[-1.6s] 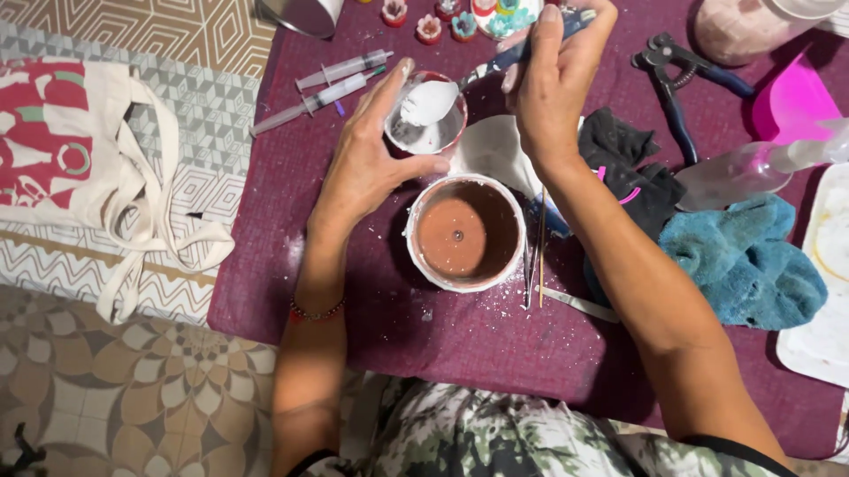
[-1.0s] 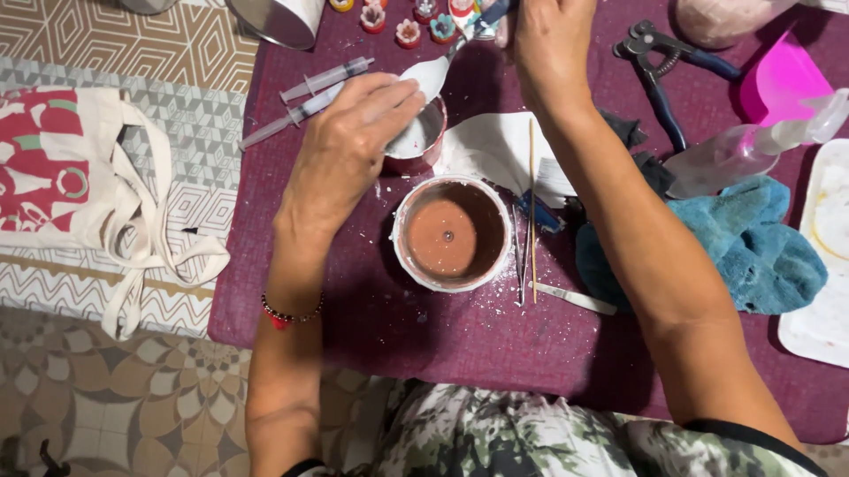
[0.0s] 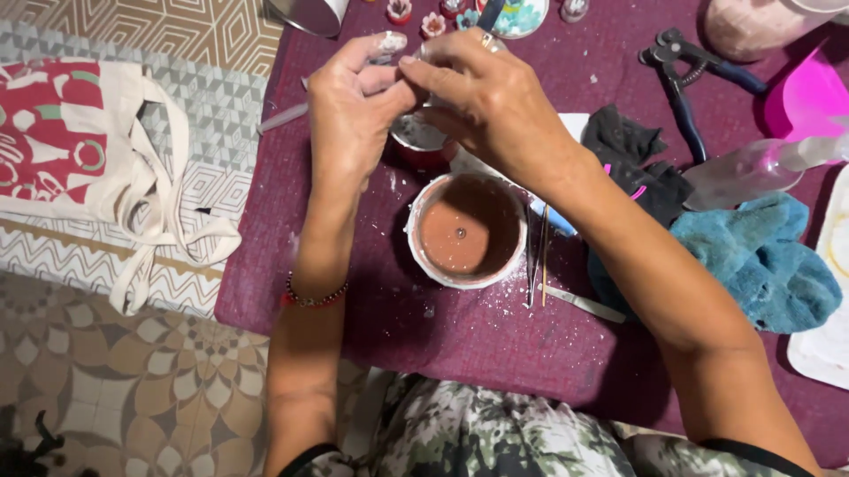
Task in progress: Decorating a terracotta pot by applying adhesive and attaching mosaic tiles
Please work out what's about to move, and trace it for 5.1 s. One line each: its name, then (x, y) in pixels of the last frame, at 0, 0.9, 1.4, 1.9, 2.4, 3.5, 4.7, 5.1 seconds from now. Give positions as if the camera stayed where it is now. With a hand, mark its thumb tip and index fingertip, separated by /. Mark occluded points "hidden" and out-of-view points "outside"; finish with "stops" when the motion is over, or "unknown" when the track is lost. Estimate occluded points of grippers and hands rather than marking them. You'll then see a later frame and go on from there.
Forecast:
spoon with dark blue handle: (480, 29) (455, 78) stops
left hand: (418, 82)/(411, 40) (498, 292)/(486, 229) (509, 270)/(490, 229) (505, 267)/(488, 236) (534, 264)/(511, 234) (525, 249)/(536, 209) (530, 286)/(529, 211) (449, 309)/(476, 281)
right hand: (412, 108)/(402, 60) (536, 224)/(538, 215) (529, 253)/(525, 234) (528, 275)/(516, 254) (574, 218)/(579, 205) (557, 229)/(558, 213) (565, 230)/(564, 216) (557, 233)/(556, 220)

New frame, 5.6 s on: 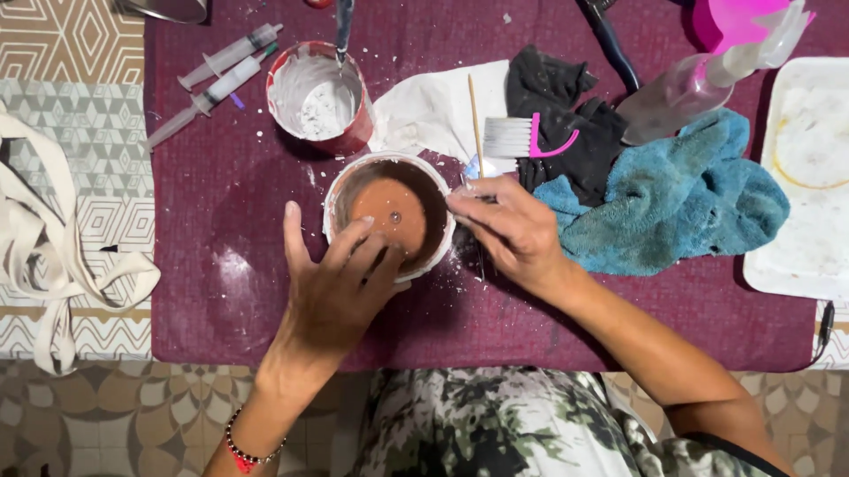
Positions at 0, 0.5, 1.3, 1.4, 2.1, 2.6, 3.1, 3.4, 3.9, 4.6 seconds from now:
terracotta pot with white-coated rim: (389, 216) (388, 214) (390, 215) (389, 214) (394, 208) (395, 211) (396, 214) (405, 211) stops
left hand: (388, 252)/(396, 247) (401, 260)/(397, 245) (376, 253)/(389, 247) (375, 252)/(388, 244) (432, 246)/(435, 236) (435, 249)/(435, 236) (396, 249)/(387, 252) (440, 249)/(435, 242) (447, 245)/(442, 240) (440, 263)/(438, 234)
right hand: (461, 216)/(455, 198) (457, 275)/(450, 262) (473, 248)/(455, 238) (477, 244)/(461, 232) (475, 186)/(464, 174) (470, 235)/(457, 226) (477, 215)/(468, 203) (473, 204)/(462, 193) (479, 249)/(468, 235) (474, 246)/(462, 237)

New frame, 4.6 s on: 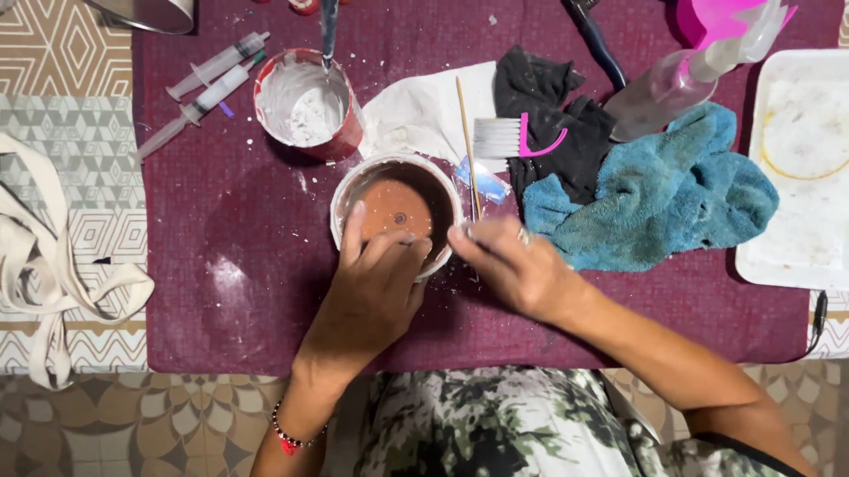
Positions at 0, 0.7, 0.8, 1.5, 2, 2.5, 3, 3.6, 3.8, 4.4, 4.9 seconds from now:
left hand: (432, 267)/(428, 238) (450, 245)/(441, 239) (448, 245)/(440, 239) (442, 245)/(439, 241) (411, 252)/(395, 247) (451, 246)/(437, 240) (454, 244)/(437, 243) (453, 247)/(435, 235) (467, 247)/(434, 206) (473, 233)/(457, 180) (428, 271)/(409, 254)
right hand: (465, 249)/(453, 241) (481, 188)/(474, 171) (477, 189)/(466, 176) (457, 278)/(448, 276) (471, 248)/(458, 235) (492, 191)/(480, 174) (475, 217)/(460, 198) (477, 247)/(473, 232) (486, 196)/(476, 175) (504, 184)/(492, 168) (476, 209)/(467, 191)

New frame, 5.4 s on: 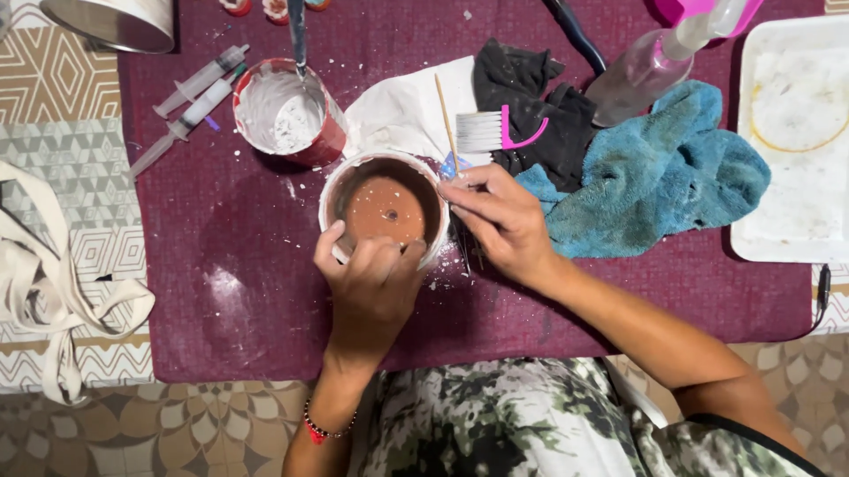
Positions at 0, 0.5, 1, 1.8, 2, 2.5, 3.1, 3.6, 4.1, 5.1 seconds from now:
terracotta pot with white-coated rim: (385, 213) (386, 216) (384, 215) (385, 218) (384, 217) (385, 214) (385, 214) (384, 214) (384, 216) (357, 229)
left hand: (431, 256)/(420, 244) (432, 255)/(420, 248) (432, 259)/(414, 247) (425, 268)/(413, 240) (391, 258)/(386, 244) (428, 255)/(413, 252) (429, 246)/(422, 246) (432, 250)/(420, 247) (418, 246)/(416, 251) (417, 267)/(308, 246)
right hand: (456, 207)/(443, 189) (454, 274)/(448, 268) (460, 235)/(440, 222) (475, 271)/(465, 248) (484, 252)/(496, 196) (479, 266)/(485, 212) (464, 268)/(459, 235) (467, 251)/(464, 199) (423, 198)/(390, 105) (356, 247)/(302, 167)

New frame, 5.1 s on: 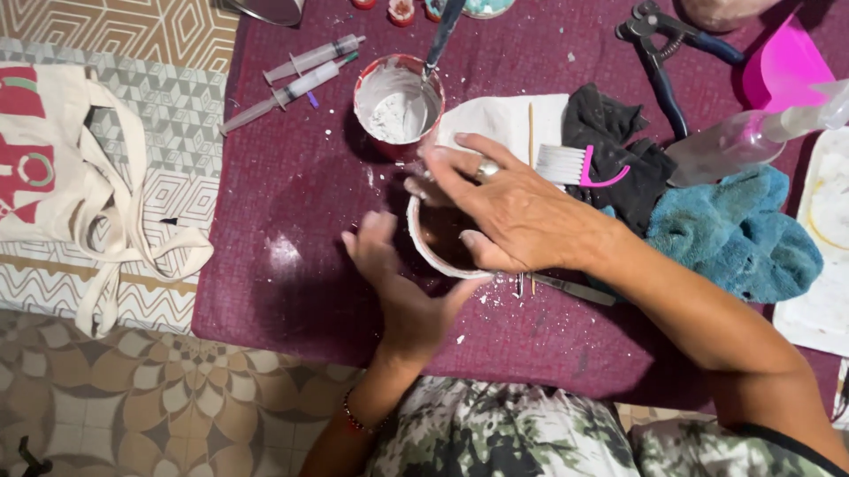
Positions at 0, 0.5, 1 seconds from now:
left hand: (489, 273)/(399, 229) (473, 276)/(397, 196) (486, 282)/(400, 189)
right hand: (460, 239)/(427, 153) (511, 291)/(466, 284) (546, 297)/(566, 237)

